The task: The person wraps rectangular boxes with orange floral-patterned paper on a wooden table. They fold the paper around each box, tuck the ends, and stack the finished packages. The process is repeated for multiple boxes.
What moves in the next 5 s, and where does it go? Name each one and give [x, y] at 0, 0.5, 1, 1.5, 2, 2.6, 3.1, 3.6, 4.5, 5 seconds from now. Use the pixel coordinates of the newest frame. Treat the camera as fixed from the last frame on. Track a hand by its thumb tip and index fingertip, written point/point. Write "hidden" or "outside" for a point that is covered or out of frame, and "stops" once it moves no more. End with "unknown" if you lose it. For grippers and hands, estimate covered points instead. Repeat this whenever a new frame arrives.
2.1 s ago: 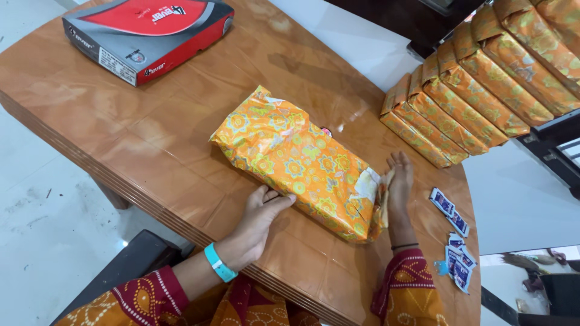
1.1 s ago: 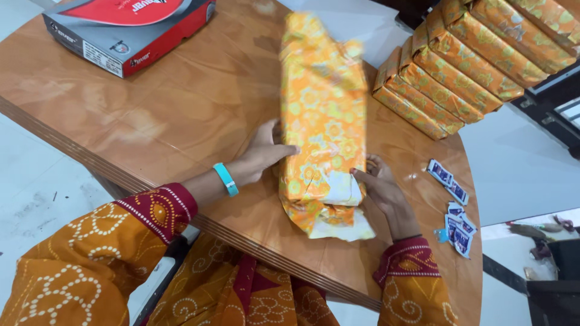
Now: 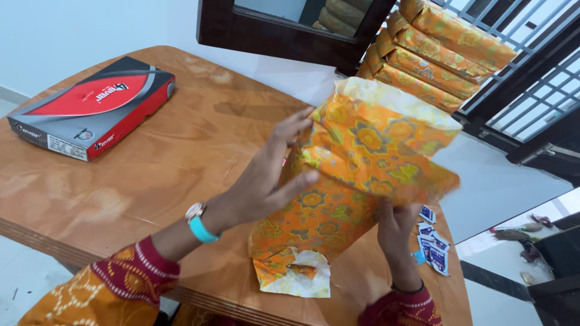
box wrapped in orange floral paper: [346, 188] [347, 185] [336, 190] [338, 189] [335, 192] [332, 190] [330, 184] [338, 182] stops
left hand: [316, 175]/[310, 116] [363, 99]/[352, 66] [318, 160]/[317, 122] [357, 95]/[355, 85] [340, 159]/[336, 133] [334, 128]/[338, 128] [363, 124]/[358, 105] [384, 79]/[372, 70] [367, 127]/[364, 100] [386, 118]/[382, 82]
right hand: [385, 193]/[418, 170] [387, 179]/[435, 161] [393, 185]/[403, 169] [414, 186]/[410, 170] [413, 194]/[402, 182] [406, 173]/[399, 161] [403, 170]/[402, 170] [416, 173]/[412, 173] [405, 175]/[407, 168] [413, 177]/[412, 169]

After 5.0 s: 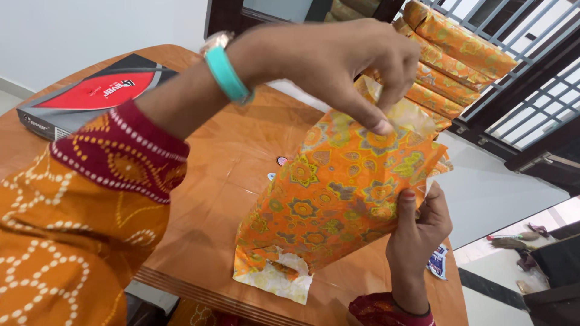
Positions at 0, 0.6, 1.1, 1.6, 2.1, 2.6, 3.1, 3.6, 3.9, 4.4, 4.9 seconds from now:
box wrapped in orange floral paper: [335, 192] [328, 201] [324, 203] [323, 209] [315, 225] [314, 218] [312, 218] [304, 200] [296, 199] [289, 209] [295, 205]
left hand: [380, 134]/[376, 99] [321, 170]/[318, 158] [326, 160]/[321, 115] [325, 165]/[346, 149] [306, 191]/[343, 174] [293, 183]/[332, 191] [302, 204]/[319, 193] [333, 154]/[338, 115] [346, 189]/[364, 181] [344, 207]/[354, 197] [410, 263]/[422, 261]
right hand: [408, 190]/[407, 182] [401, 194]/[396, 189] [387, 193]/[388, 162] [378, 190]/[378, 178] [382, 214]/[380, 187] [373, 212]/[368, 204] [369, 211]/[380, 196] [364, 200]/[389, 166] [335, 232]/[356, 212] [330, 242]/[335, 220] [327, 248]/[334, 227]

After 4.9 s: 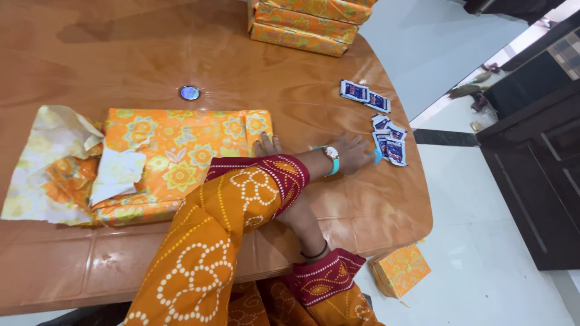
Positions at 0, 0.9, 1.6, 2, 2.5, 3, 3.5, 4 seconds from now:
box wrapped in orange floral paper: [181, 161] [178, 173] [170, 174] [170, 175] [167, 173] [171, 169] [168, 171] [161, 176]
left hand: [358, 163]/[371, 157] [215, 148]/[237, 143] [226, 161]/[240, 154] [223, 156]/[232, 139] [223, 157]/[240, 134] [223, 160]/[235, 145] [228, 181]/[239, 166] [144, 259]/[142, 242]
right hand: [254, 190]/[257, 162] [257, 177]/[251, 151] [256, 173]/[252, 145] [254, 173]/[251, 146] [247, 177]/[241, 160] [252, 173]/[247, 135] [250, 179]/[247, 133] [262, 157]/[252, 110]

